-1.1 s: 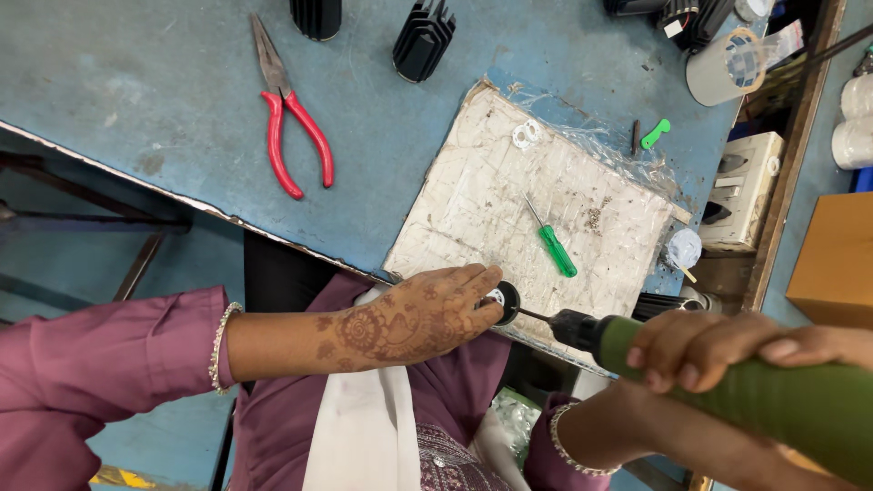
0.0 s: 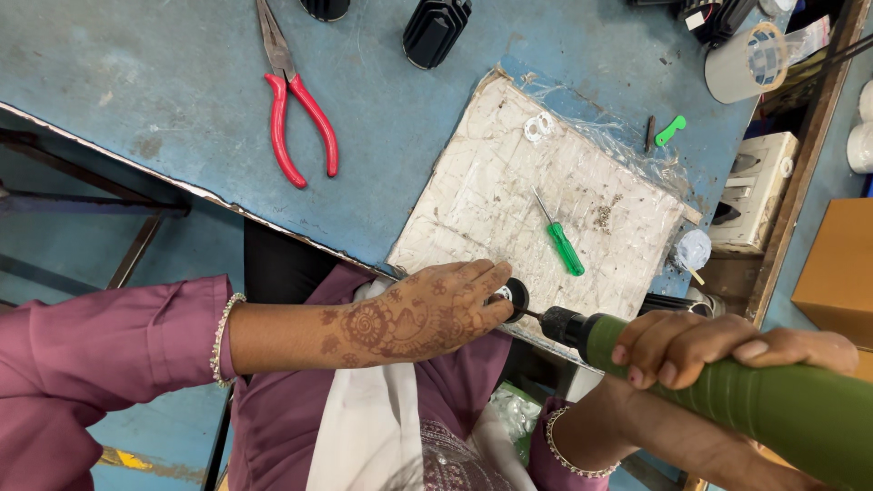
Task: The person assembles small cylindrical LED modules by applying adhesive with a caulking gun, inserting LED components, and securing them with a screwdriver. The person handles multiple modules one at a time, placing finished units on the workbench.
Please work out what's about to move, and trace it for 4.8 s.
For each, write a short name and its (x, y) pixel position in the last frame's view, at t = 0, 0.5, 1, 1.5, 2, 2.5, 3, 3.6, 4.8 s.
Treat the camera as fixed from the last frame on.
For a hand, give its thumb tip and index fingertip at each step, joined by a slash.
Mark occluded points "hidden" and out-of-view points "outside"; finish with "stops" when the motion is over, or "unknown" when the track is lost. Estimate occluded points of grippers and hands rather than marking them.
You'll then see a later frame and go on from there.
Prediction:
green electric screwdriver: (723, 386) (725, 388) (726, 385) (724, 385) (737, 385) (725, 383) (727, 383) (725, 375) (733, 362)
left hand: (482, 321)/(495, 304) (484, 321)/(496, 304) (481, 320)/(498, 303) (482, 320)/(499, 304) (482, 321)/(500, 303) (483, 321)/(499, 304) (483, 320)/(495, 304) (484, 320)/(494, 304) (493, 326)/(519, 278)
right hand: outside/(735, 367) outside/(737, 373) outside/(721, 368) outside/(734, 363) (849, 484)/(747, 355) outside/(736, 368) outside/(728, 359) outside/(717, 349) outside/(734, 318)

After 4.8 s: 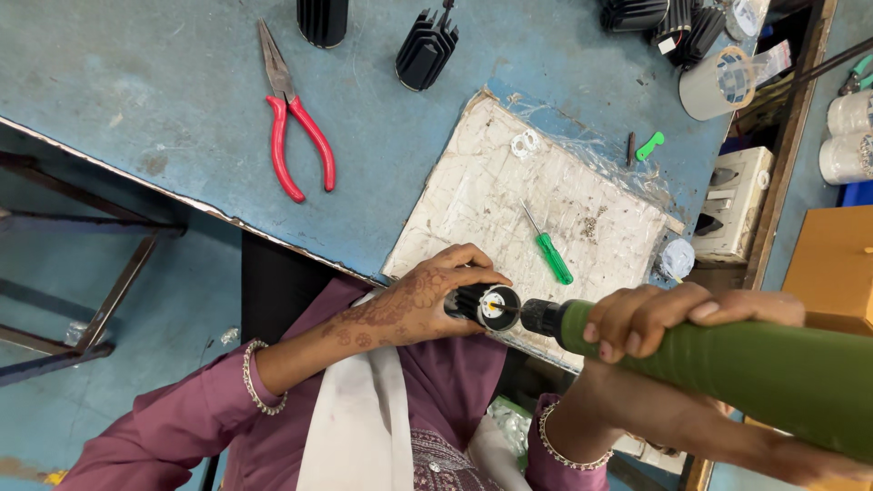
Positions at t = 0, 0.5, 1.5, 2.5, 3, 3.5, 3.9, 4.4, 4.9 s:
green electric screwdriver: (709, 357) (721, 367) (722, 369) (715, 332) (703, 324) (702, 318) (729, 330) (715, 328) (708, 324)
left hand: (486, 333)/(510, 286) (481, 333)/(500, 304) (479, 316)/(496, 307) (483, 327)/(516, 272) (504, 333)/(516, 273) (500, 324)/(509, 281) stops
right hand: outside/(710, 316) (854, 485)/(711, 365) outside/(739, 340) (833, 461)/(693, 284) (778, 437)/(665, 274) (792, 416)/(639, 295) (856, 451)/(700, 313) (833, 458)/(695, 306) (687, 278)/(692, 287)

